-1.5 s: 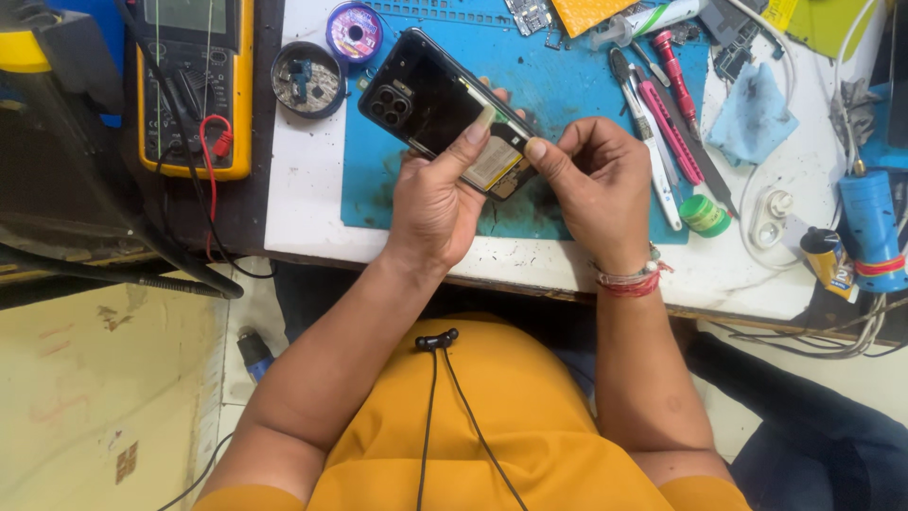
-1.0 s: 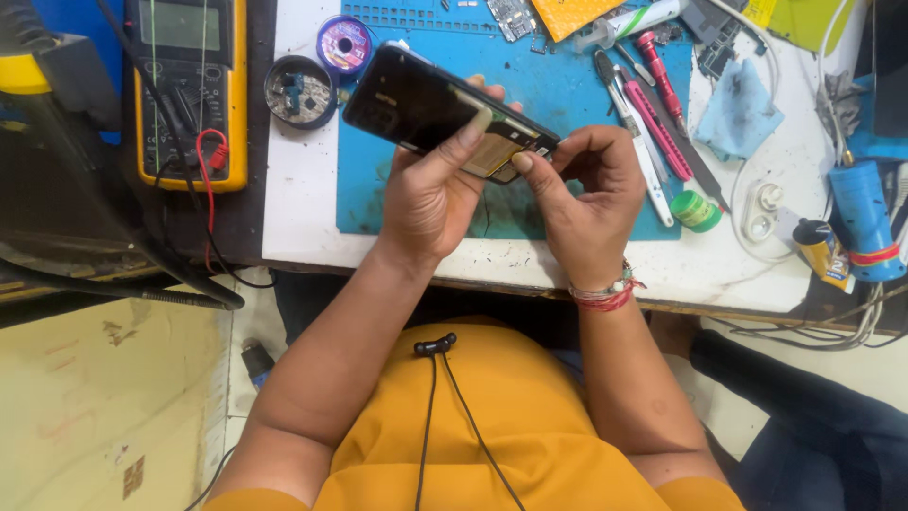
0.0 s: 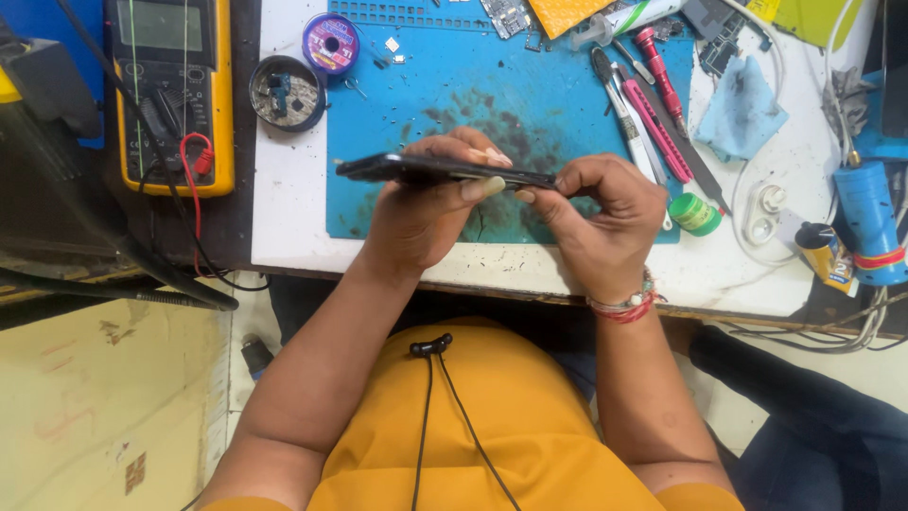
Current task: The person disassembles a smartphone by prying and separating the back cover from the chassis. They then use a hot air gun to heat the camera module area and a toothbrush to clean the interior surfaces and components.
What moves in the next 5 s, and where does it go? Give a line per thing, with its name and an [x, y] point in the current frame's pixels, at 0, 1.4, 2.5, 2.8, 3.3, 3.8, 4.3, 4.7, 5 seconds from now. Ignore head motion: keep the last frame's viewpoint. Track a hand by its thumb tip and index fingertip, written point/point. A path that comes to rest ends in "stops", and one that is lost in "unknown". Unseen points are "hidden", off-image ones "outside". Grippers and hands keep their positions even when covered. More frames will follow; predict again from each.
smartphone chassis with battery: [447, 172] [453, 161] [437, 148] [438, 147] [457, 136] [479, 117] [477, 103] [510, 103] [526, 107]
black phone back cover frame: [433, 170] [442, 146] [419, 134] [415, 135] [435, 122] [458, 105] [453, 94] [486, 102] [507, 122]
left hand: [482, 195]/[472, 165] [489, 188]/[489, 158] [464, 157]/[459, 134] [457, 148]/[457, 129] [475, 135]/[472, 117] [496, 107]/[495, 90] [492, 90]/[489, 67] [476, 107]/[496, 83] [494, 134]/[509, 116]
right hand: [530, 192]/[562, 195] [497, 168]/[501, 159] [531, 166]/[556, 156] [515, 201]/[547, 191] [518, 202]/[549, 200] [530, 186]/[549, 199] [529, 171]/[552, 185] [583, 134]/[605, 153] [599, 89]/[625, 94]

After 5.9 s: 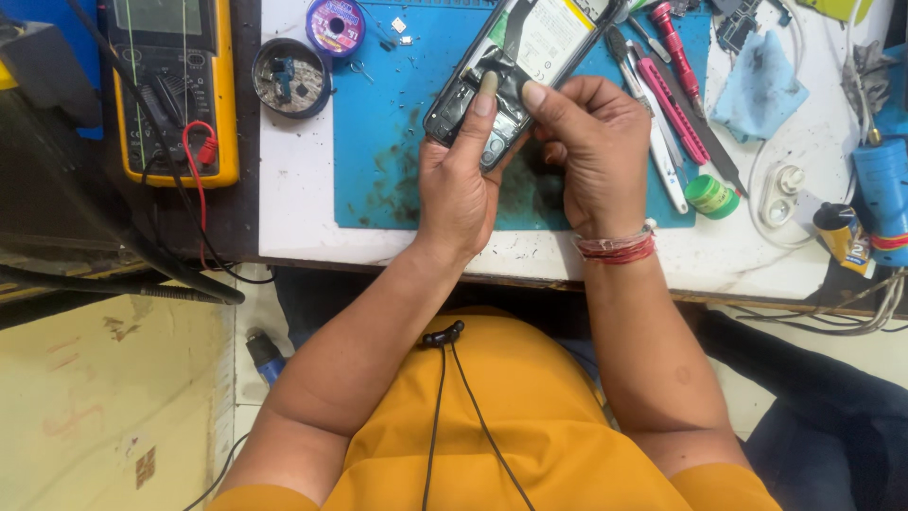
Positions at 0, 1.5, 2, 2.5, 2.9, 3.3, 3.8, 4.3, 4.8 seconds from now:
smartphone chassis with battery: [525, 64] [524, 47] [466, 92] [444, 102] [438, 107] [437, 102] [431, 105] [435, 108] [469, 97]
black phone back cover frame: [505, 85] [520, 76] [477, 119] [461, 121] [457, 126] [456, 116] [449, 116] [456, 119] [487, 120]
left hand: [481, 100]/[498, 78] [380, 66]/[514, 33] [481, 95]/[520, 59] [426, 103]/[485, 73] [414, 111]/[477, 77] [385, 101]/[457, 64] [343, 102]/[450, 48] [339, 103]/[456, 68] [418, 81]/[497, 64]
right hand: [536, 91]/[551, 107] [549, 151]/[567, 141] [537, 170]/[549, 156] [520, 158]/[537, 159] [522, 150]/[538, 158] [508, 154]/[523, 165] [496, 182]/[514, 190] [469, 211]/[519, 120] [498, 236]/[545, 131]

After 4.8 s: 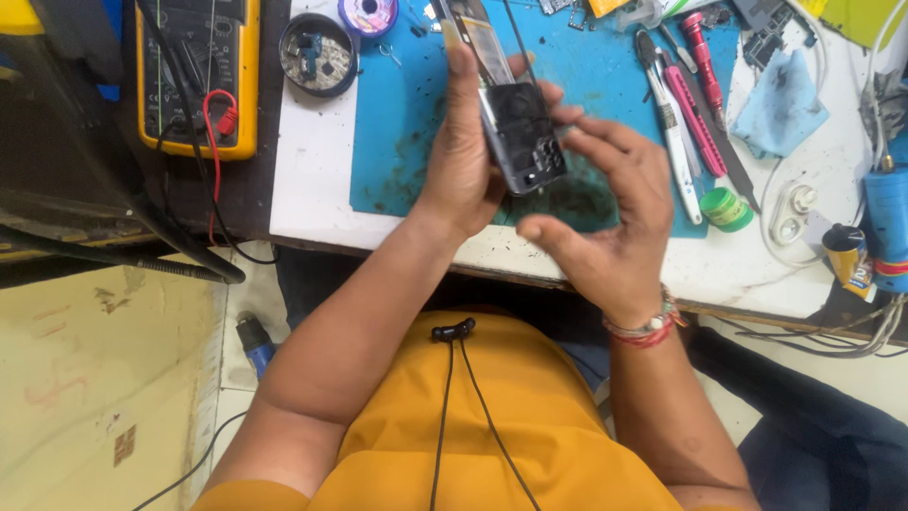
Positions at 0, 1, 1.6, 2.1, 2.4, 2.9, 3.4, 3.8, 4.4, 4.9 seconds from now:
smartphone chassis with battery: [497, 85] [557, 161] [545, 164] [538, 161] [544, 161] [553, 163] [553, 163] [548, 157] [542, 153] [547, 145]
black phone back cover frame: [514, 111] [550, 149] [544, 146] [550, 143] [557, 141] [558, 148] [578, 145] [570, 135] [564, 121] [574, 126]
left hand: [450, 64]/[526, 53] [462, 120]/[539, 140] [523, 198]/[488, 77] [534, 198]/[492, 77] [527, 188]/[498, 83] [570, 206]/[519, 91] [566, 200]/[564, 96] [558, 169]/[546, 77] [550, 159]/[538, 74] [550, 151]/[540, 73]
right hand: [517, 231]/[577, 127] [562, 225]/[591, 126] [550, 238]/[579, 118] [548, 234]/[574, 117] [541, 220]/[567, 113] [540, 217]/[563, 135] [564, 216]/[581, 134] [552, 209]/[571, 129] [544, 200]/[570, 123] [568, 179]/[577, 121]

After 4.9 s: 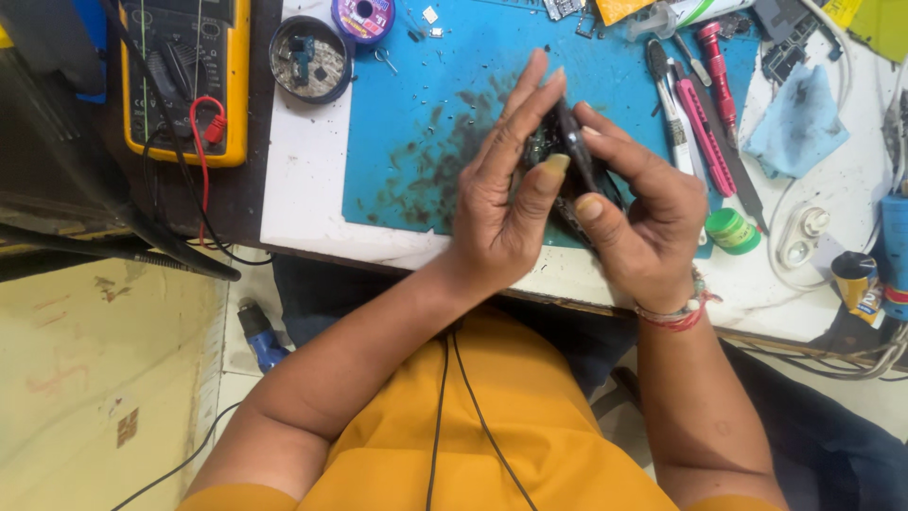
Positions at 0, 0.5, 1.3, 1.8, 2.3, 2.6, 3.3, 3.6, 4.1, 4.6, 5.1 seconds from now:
smartphone chassis with battery: [550, 168] [544, 182] [470, 181] [475, 189] [459, 169] [463, 170] [461, 167] [456, 158] [453, 136] [461, 165] [463, 175]
black phone back cover frame: [579, 153] [572, 140] [553, 51] [528, 52] stops
left hand: [554, 175]/[547, 91] [529, 138]/[543, 81] [413, 118]/[459, 62] [435, 115]/[488, 82] [423, 94]/[473, 59] [440, 97]/[483, 70] [431, 91]/[479, 65] [407, 90]/[454, 47] [412, 89]/[440, 88] [437, 107]/[463, 114] [444, 117]/[471, 115]
right hand: [571, 203]/[585, 140] [572, 198]/[592, 124] [548, 81]/[573, 36] [522, 123]/[530, 93] [511, 105]/[516, 63] [516, 108]/[526, 62] [544, 91]/[540, 78] [555, 69]/[548, 58] [472, 169]/[494, 162] [501, 162]/[496, 156] [503, 171]/[503, 168]

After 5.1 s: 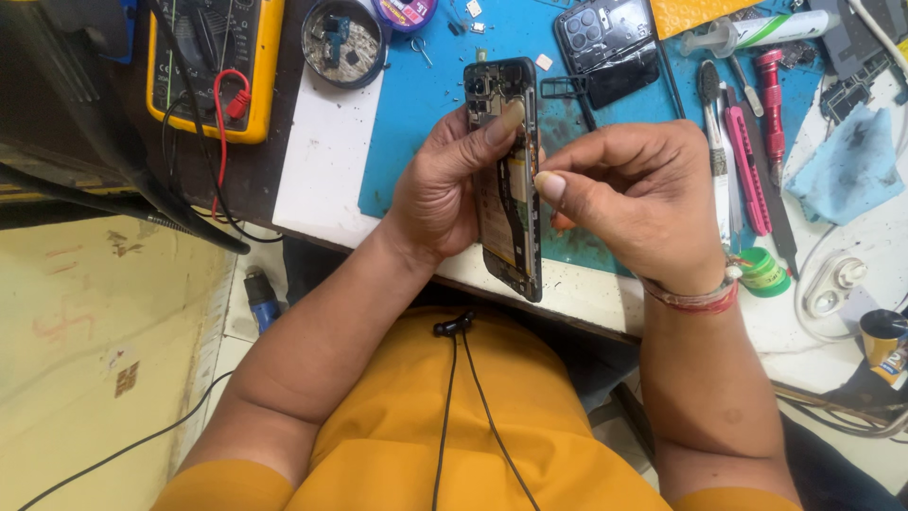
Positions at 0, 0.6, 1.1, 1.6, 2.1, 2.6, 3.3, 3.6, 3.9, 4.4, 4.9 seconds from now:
smartphone chassis with battery: [506, 179] [507, 177] [505, 176] [506, 179] [506, 178] [511, 178] [519, 158] [499, 165] [505, 162] [486, 170] [606, 173]
left hand: [496, 116]/[524, 118] [505, 117]/[524, 125] [501, 119]/[525, 112] [502, 118]/[523, 123] [504, 119]/[524, 121] [513, 120]/[536, 138] [433, 83]/[544, 43] [443, 89]/[516, 80] [444, 84]/[506, 97] [437, 159]/[491, 53] [391, 188]/[361, 128]
right hand: [550, 180]/[549, 177] [557, 172]/[550, 174] [549, 176]/[547, 172] [552, 181]/[549, 173] [550, 181]/[547, 174] [556, 152]/[555, 177] [567, 140]/[534, 153] [533, 157]/[513, 180] [528, 154]/[510, 177] [534, 150]/[503, 164] [655, 151]/[624, 145]

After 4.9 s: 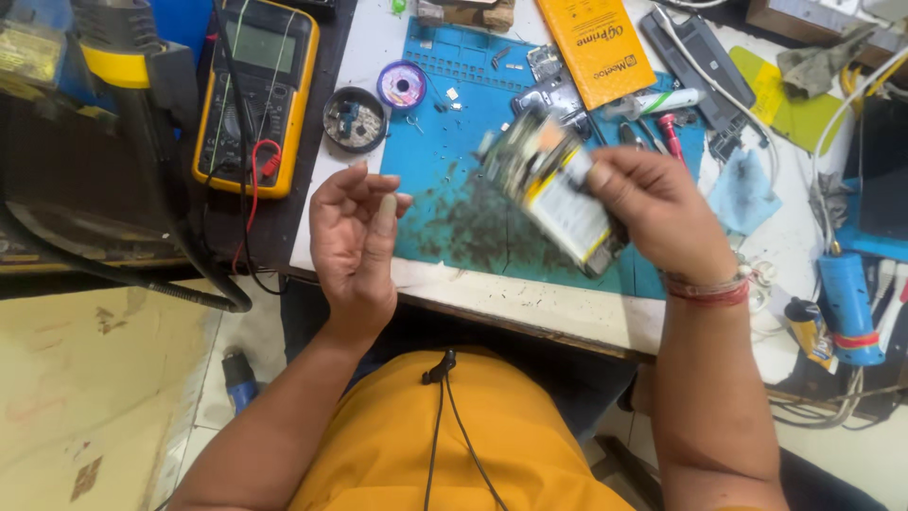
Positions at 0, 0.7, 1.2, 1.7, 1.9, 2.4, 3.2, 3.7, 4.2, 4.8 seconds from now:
smartphone chassis with battery: [556, 193] [481, 218] [505, 222] [505, 215] [507, 213] [510, 212] [513, 214] [546, 223] stops
black phone back cover frame: [556, 111] [556, 111] [556, 111] [556, 111] [556, 111] [556, 111] [602, 120] [575, 190] [548, 193] [571, 190]
left hand: [389, 211]/[364, 167] [471, 248]/[440, 163] [477, 258]/[466, 160] [488, 251]/[457, 148] [491, 249]/[461, 144] [490, 245]/[474, 151] [494, 249]/[469, 158] [448, 131]/[535, 173] [470, 174]/[512, 167] [498, 182]/[509, 163]
right hand: [587, 170]/[566, 171] [548, 177]/[557, 151] [587, 243]/[603, 224] [564, 228]/[584, 204] [550, 224]/[579, 188] [520, 251]/[564, 195] [583, 219]/[607, 191] [621, 254]/[604, 239] [628, 402]/[633, 398] [632, 398]/[643, 408]

